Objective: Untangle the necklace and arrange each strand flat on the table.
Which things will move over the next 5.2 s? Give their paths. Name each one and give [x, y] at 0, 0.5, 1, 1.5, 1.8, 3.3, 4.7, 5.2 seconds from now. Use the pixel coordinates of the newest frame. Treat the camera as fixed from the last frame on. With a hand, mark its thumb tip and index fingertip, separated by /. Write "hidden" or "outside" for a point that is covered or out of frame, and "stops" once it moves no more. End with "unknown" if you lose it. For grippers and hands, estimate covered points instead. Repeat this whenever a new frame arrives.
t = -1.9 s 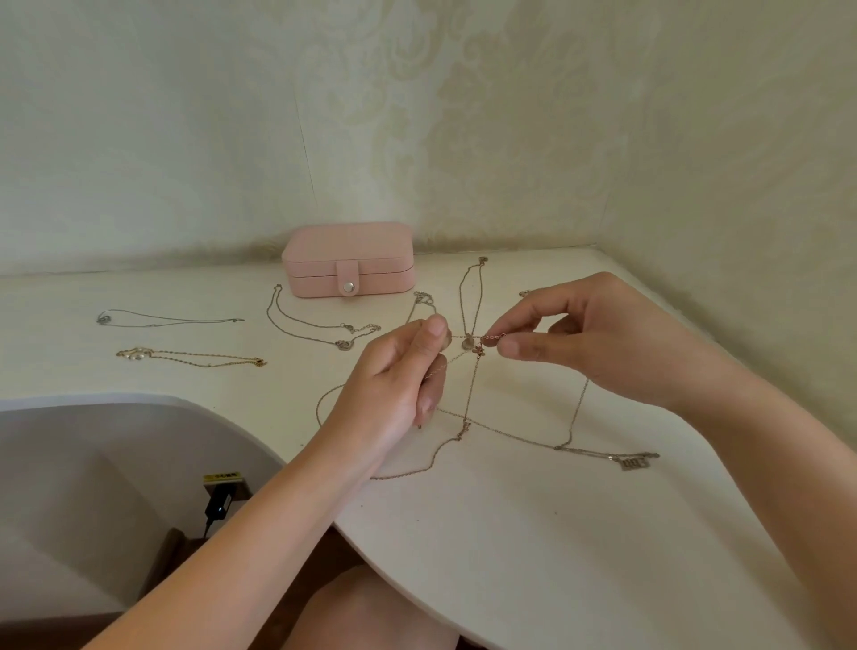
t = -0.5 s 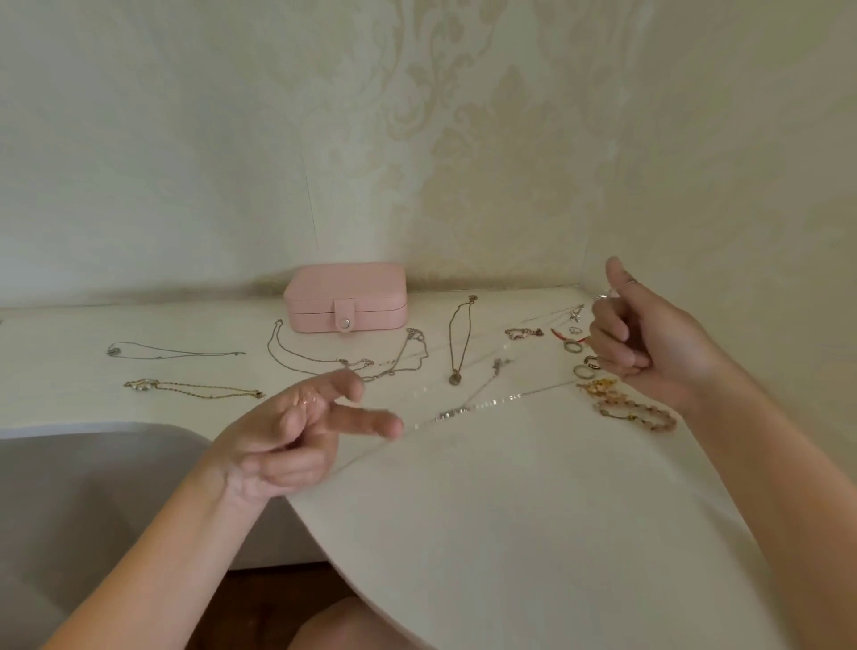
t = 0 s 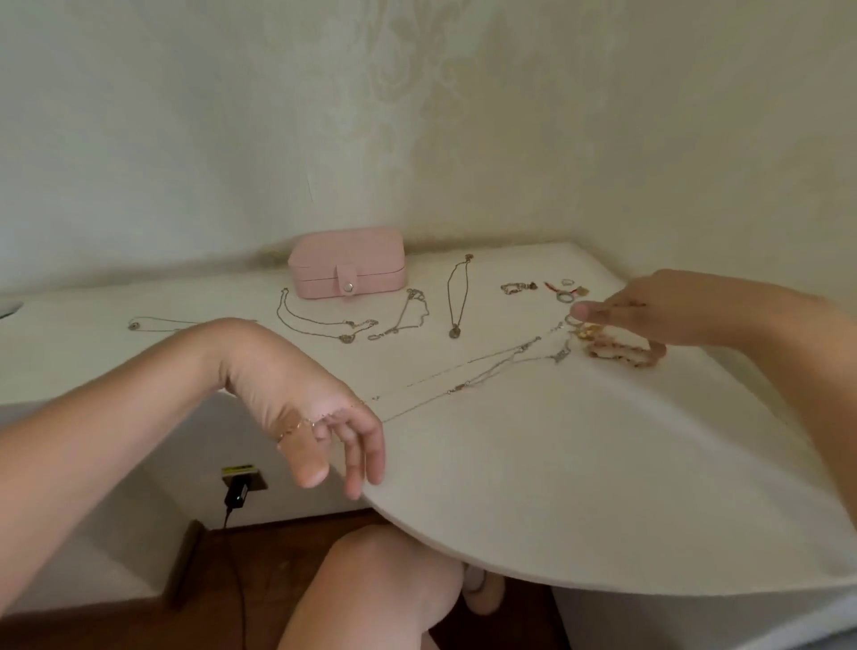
tangled thin rose-gold necklace chains: [463, 385] [479, 346] [472, 357] [500, 399] [497, 399] [502, 393] [487, 354] [483, 348]
right hand: [568, 304]/[593, 337] [606, 288]/[658, 307] [649, 420]/[649, 298] [663, 467]/[676, 389] [544, 390]/[539, 385] [502, 395]/[503, 390] [496, 350]/[485, 340] [484, 332]/[479, 335]

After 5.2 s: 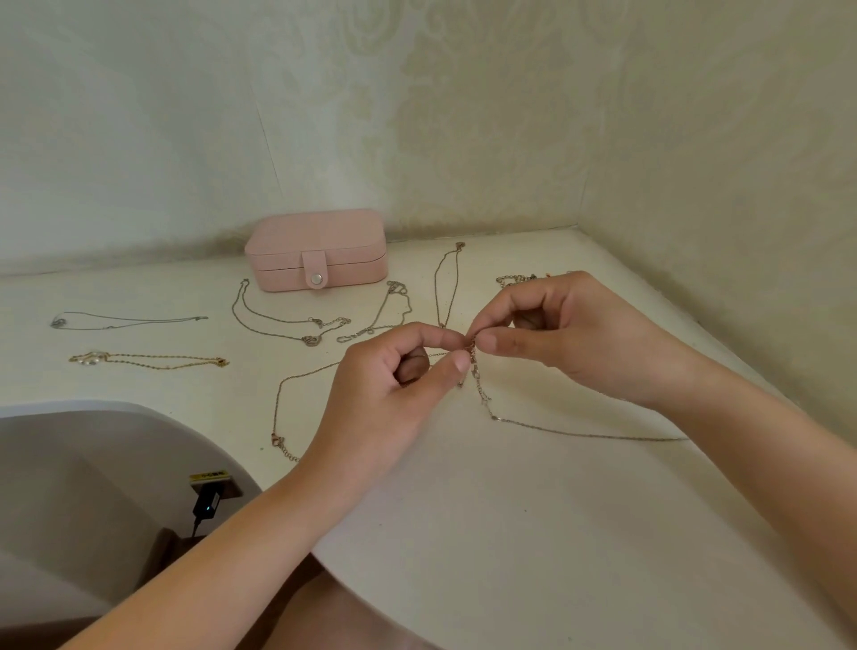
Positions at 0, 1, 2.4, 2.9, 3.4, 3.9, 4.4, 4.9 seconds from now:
tangled thin rose-gold necklace chains: [473, 359] [472, 361] [462, 364] [466, 369] [454, 363] stops
left hand: [469, 351]/[473, 352] [470, 349]/[475, 350] [452, 354]/[452, 364] [466, 361]/[463, 365] [453, 348]/[453, 352] [453, 356]/[450, 360] [459, 353]/[456, 357] [450, 353]/[450, 361]
right hand: [474, 338]/[467, 343] [499, 339]/[478, 349] [459, 358]/[459, 362] [462, 365]/[468, 371] [453, 352]/[453, 354] [452, 343]/[458, 352] [454, 355]/[460, 361] [453, 356]/[456, 358]

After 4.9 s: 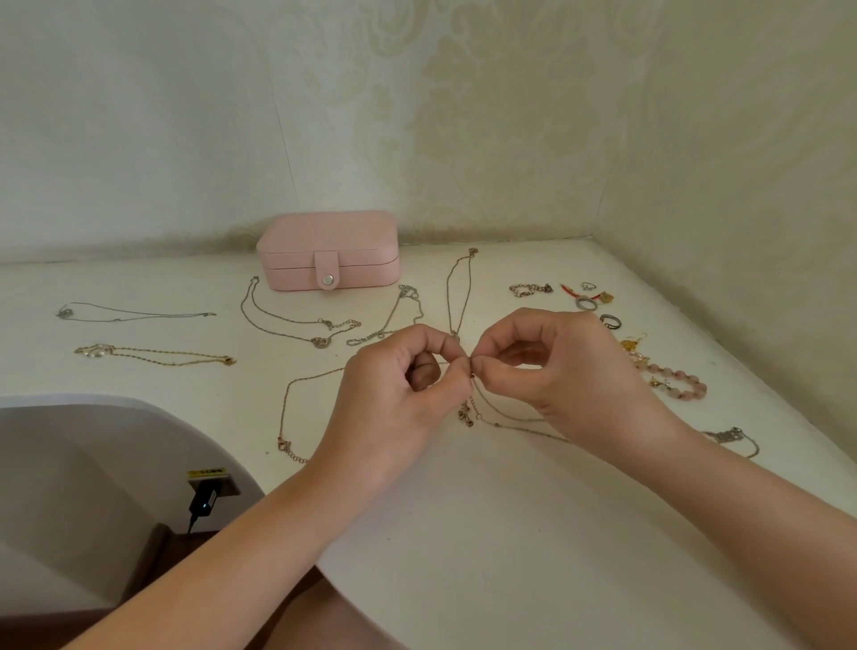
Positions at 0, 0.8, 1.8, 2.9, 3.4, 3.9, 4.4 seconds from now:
left hand: [466, 363]/[466, 371] [467, 366]/[470, 374] [470, 354]/[473, 367] [480, 362]/[477, 364] [476, 367]/[471, 375] [484, 370]/[479, 369] [490, 372]/[481, 376]
right hand: [469, 366]/[473, 368] [468, 370]/[472, 368] [467, 360]/[466, 366] [473, 355]/[480, 362] [469, 365]/[477, 365] [468, 362]/[479, 362] [484, 347]/[491, 356]

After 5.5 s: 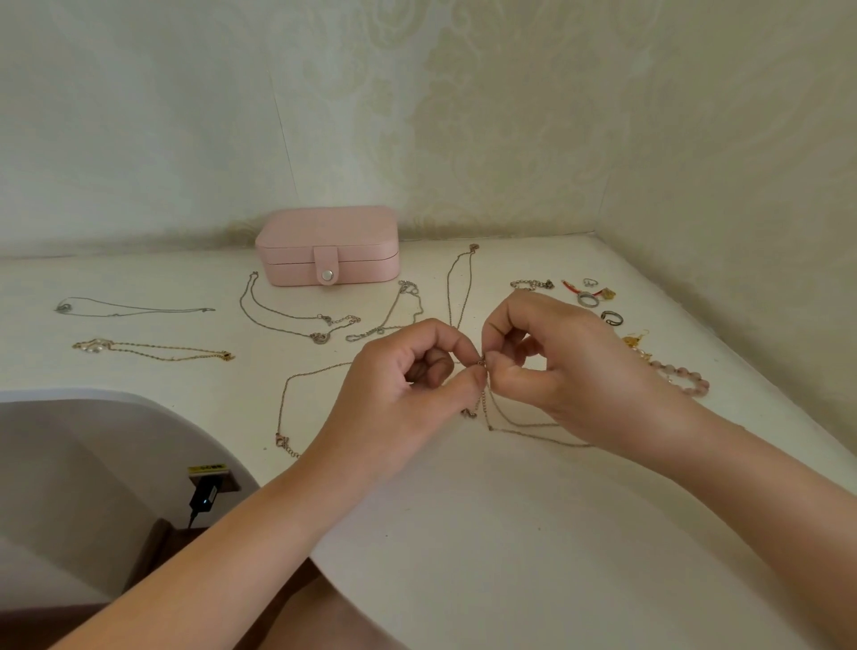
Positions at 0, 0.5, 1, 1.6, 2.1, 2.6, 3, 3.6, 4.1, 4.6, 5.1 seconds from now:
tangled thin rose-gold necklace chains: [485, 374] [482, 386] [475, 376] [478, 382] [477, 376] [475, 369] [482, 361] [498, 348] [535, 349] [524, 384] [463, 395]
left hand: [491, 374]/[482, 376] [484, 379]/[477, 379] [477, 367]/[474, 371] [476, 373]/[473, 386] [474, 377]/[478, 390] [478, 371]/[478, 373] [460, 362]/[466, 360] [426, 335]/[421, 322] [461, 363]/[481, 373] [419, 466]/[417, 491] [370, 491]/[380, 385]
right hand: [477, 359]/[484, 359] [481, 369]/[490, 362] [470, 364]/[461, 355] [479, 369]/[486, 371] [478, 361]/[482, 354] [488, 358]/[477, 365] [496, 358]/[488, 367] [549, 288]/[532, 300] [596, 219]/[588, 280] [665, 200]/[655, 327] [519, 394]/[570, 458]

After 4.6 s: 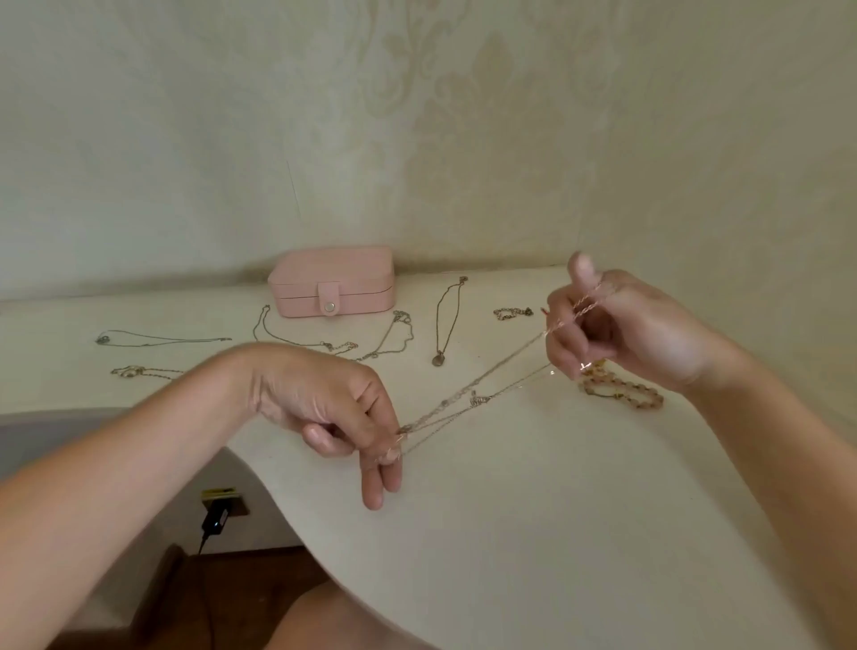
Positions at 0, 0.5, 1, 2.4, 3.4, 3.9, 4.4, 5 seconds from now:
tangled thin rose-gold necklace chains: [477, 395] [436, 408] [443, 425] [480, 445] [486, 442] [490, 443] [488, 437] [490, 422]
left hand: [395, 467]/[393, 487] [357, 493]/[370, 403] [392, 523]/[401, 394] [385, 531]/[419, 389] [475, 392]/[481, 382] [485, 393]/[485, 398] [466, 359]/[470, 372] [464, 348]/[465, 361]
right hand: [569, 250]/[583, 347] [477, 405]/[524, 460] [497, 515]/[511, 443] [556, 549]/[502, 385] [489, 400]/[487, 400] [495, 375]/[496, 389] [494, 369]/[479, 379] [498, 384]/[495, 397]

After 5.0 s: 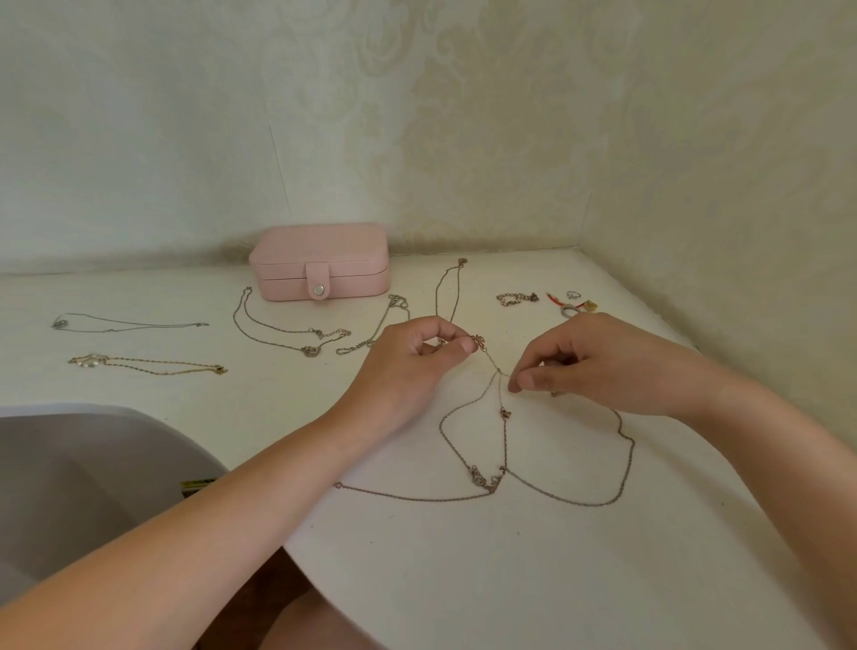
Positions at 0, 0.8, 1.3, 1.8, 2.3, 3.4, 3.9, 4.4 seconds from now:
tangled thin rose-gold necklace chains: [501, 418] [486, 424] [466, 434] [486, 463] [504, 463] [503, 471] [496, 475] [494, 463]
left hand: [472, 336]/[473, 350] [449, 358]/[450, 347] [460, 443]/[448, 363] [426, 525]/[442, 387] [409, 552]/[434, 401] [496, 489]/[491, 398] [506, 518]/[487, 396] [491, 500]/[477, 395]
right hand: [511, 376]/[507, 391] [519, 377]/[494, 364] [500, 490]/[500, 383] [551, 527]/[543, 397] [553, 456]/[561, 390] [486, 427]/[498, 428] [499, 438]/[495, 419] [512, 404]/[518, 407]

